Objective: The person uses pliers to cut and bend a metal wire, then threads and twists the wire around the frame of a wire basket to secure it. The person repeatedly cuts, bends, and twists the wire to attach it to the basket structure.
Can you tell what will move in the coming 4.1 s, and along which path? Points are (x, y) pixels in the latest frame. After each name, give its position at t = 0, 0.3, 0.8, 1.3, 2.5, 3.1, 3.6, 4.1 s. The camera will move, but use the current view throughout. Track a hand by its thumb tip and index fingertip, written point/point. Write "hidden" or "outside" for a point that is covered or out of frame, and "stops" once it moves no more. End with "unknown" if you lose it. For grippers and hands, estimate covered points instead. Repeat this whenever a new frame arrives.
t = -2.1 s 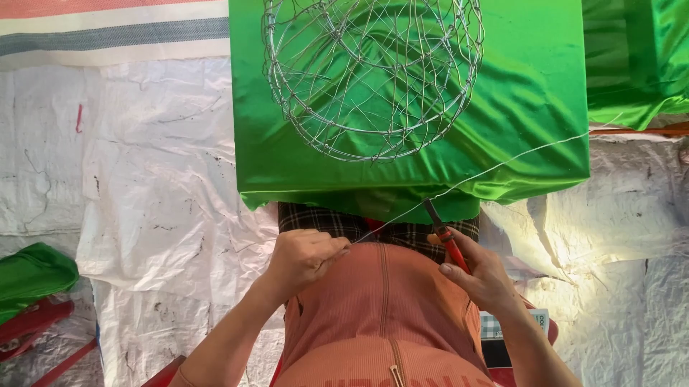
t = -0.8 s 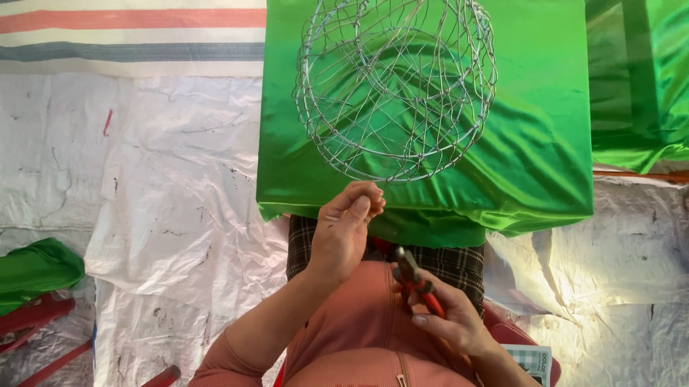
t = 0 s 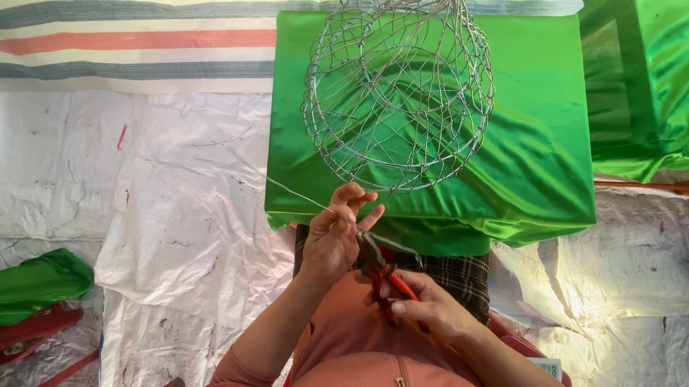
red-handled pliers: (383, 276) (392, 262) (401, 253) (398, 263) (416, 247) (416, 254) stops
length of thin metal wire: (353, 224) (365, 217) (381, 216) (374, 226) (369, 217) (380, 223) (384, 224) (374, 224)
left hand: (346, 219)/(353, 226) (349, 220)/(355, 224) (362, 235)/(361, 217) (355, 229)/(363, 220) (364, 225)/(373, 234) (368, 240)/(379, 222) (379, 236)/(390, 224) (372, 235)/(378, 214)
right hand: (392, 309)/(385, 298) (396, 289)/(390, 281) (395, 283)/(397, 281) (393, 300)/(390, 282) (405, 268)/(416, 254) (409, 268)/(417, 260) (408, 280)/(417, 264) (410, 267)/(421, 259)

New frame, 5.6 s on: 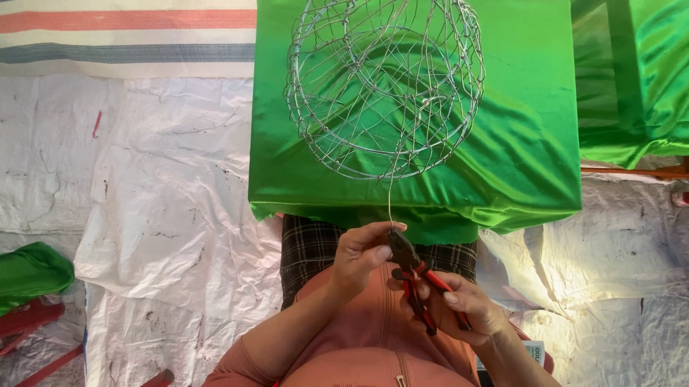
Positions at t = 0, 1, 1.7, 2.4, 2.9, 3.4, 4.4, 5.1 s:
red-handled pliers: (416, 277) (407, 286) (403, 287) (403, 290) (403, 287) (403, 288) (402, 299) (417, 290)
length of thin metal wire: (392, 228) (379, 243) (377, 231) (383, 242) (384, 241) (383, 240) (379, 254) (367, 235)
left hand: (388, 249)/(403, 230) (373, 250)/(387, 238) (373, 241)/(386, 224) (377, 256)/(391, 239) (379, 252)/(392, 235) (377, 251)/(391, 235) (370, 264)/(386, 248) (359, 245)/(375, 231)
right hand: (448, 297)/(425, 296) (425, 304)/(387, 296) (415, 316)/(414, 312) (417, 322)/(408, 312) (416, 321)/(410, 310) (414, 321)/(410, 310) (408, 331)/(411, 325) (409, 320)/(410, 314)

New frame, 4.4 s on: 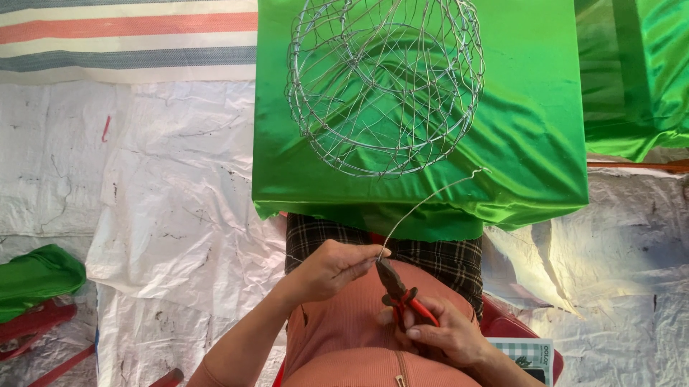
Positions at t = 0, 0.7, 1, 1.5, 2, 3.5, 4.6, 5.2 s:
red-handled pliers: (404, 300) (419, 290) (418, 283) (424, 266) (427, 263) (430, 281) (437, 307) (447, 340)
length of thin metal wire: (380, 255) (368, 237) (380, 250) (382, 235) (391, 236) (389, 262) (391, 281) (373, 258)
left hand: (370, 266)/(387, 249) (360, 247)/(376, 232) (370, 256)/(382, 254) (380, 241)/(383, 237) (391, 250)/(400, 226) (399, 276)/(404, 258) (391, 291)/(405, 280) (367, 275)/(378, 270)
right hand: (410, 332)/(413, 326) (412, 321)/(412, 315) (416, 316)/(405, 295) (421, 274)/(424, 265) (432, 266)/(431, 259) (427, 290)/(436, 289) (457, 335)/(462, 339) (455, 360)/(475, 367)

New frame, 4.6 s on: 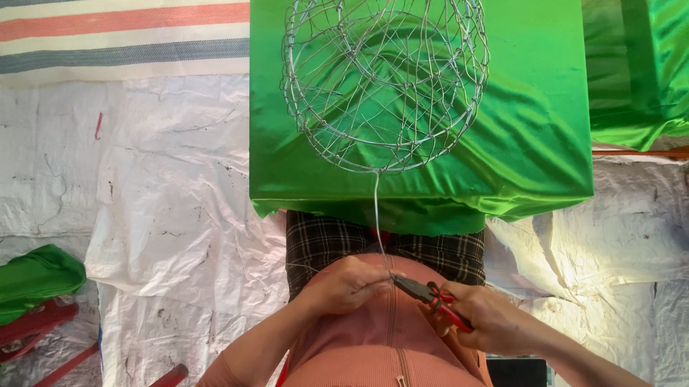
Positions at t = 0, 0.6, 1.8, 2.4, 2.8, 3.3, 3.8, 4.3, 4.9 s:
red-handled pliers: (437, 301) (448, 335) (379, 280) (367, 284) (364, 288) (369, 280) (376, 285) (383, 286) (388, 287)
length of thin metal wire: (391, 276) (372, 253) (344, 263) (322, 275) (319, 277) (324, 280) (351, 284) (360, 292) (362, 288)
left hand: (390, 287)/(405, 275) (366, 271)/(377, 265) (331, 267)/(344, 267) (306, 282)/(324, 283) (305, 279)/(319, 281) (310, 281)/(324, 277) (336, 285)/(350, 286) (345, 295)/(361, 292) (354, 292)/(366, 293)
right hand: (458, 329)/(463, 333) (456, 355)/(477, 363) (378, 295)/(372, 293) (375, 300)/(359, 299) (374, 303)/(353, 301) (373, 290)/(363, 289) (372, 284)/(371, 287) (373, 286)/(372, 269) (388, 280)/(387, 283)

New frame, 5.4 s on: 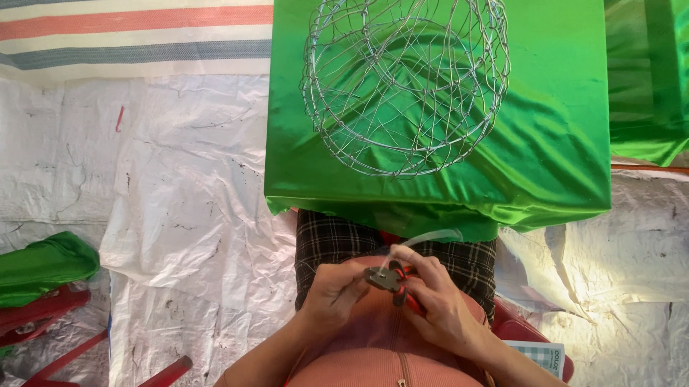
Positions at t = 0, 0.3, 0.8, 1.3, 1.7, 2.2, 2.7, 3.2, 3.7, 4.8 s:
length of thin metal wire: (379, 273) (379, 273) (381, 266) (382, 265) (381, 253) (381, 255) (380, 254) (377, 254) (379, 251) (385, 240)
left hand: (371, 278)/(387, 275) (371, 281)/(386, 278) (376, 277)/(384, 271) (376, 273)/(387, 270) (371, 266)/(373, 273) (375, 265)/(383, 273) (373, 260)/(380, 267) (372, 261)/(377, 271) (373, 261)/(377, 271) (362, 257)/(376, 233)
right hand: (400, 292)/(395, 291) (398, 312)/(381, 294) (425, 334)/(403, 319) (421, 332)/(404, 323) (413, 321)/(403, 319) (427, 336)/(409, 326) (424, 337)/(407, 322) (410, 329)/(403, 326) (408, 317)/(396, 315) (404, 306)/(399, 279)

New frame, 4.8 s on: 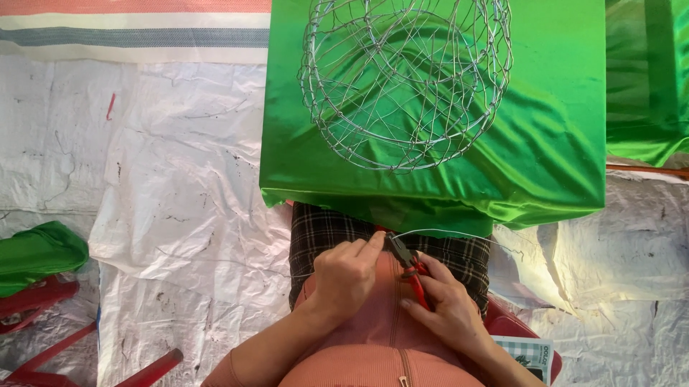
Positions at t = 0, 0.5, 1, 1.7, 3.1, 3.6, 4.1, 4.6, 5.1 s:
red-handled pliers: (412, 272) (410, 273) (410, 276) (414, 283) (413, 281) (424, 273) (425, 278) (432, 284) (427, 287)
length of thin metal wire: (389, 238) (385, 241) (386, 242) (390, 248) (391, 245) (398, 233) (398, 236) (402, 243) (402, 247)
left hand: (366, 254)/(380, 230) (378, 249)/(387, 254) (380, 253)/(388, 254) (383, 259)/(394, 257) (383, 254)/(387, 243) (388, 243)/(395, 232) (379, 245)/(392, 235) (380, 247)/(396, 239) (386, 255)/(396, 243)
right hand: (405, 303)/(401, 277) (399, 297)/(402, 281) (400, 304)/(401, 279) (410, 307)/(402, 295) (412, 311)/(402, 304) (432, 311)/(419, 302) (434, 313)/(426, 311) (446, 318)/(434, 314) (424, 316)/(426, 323)

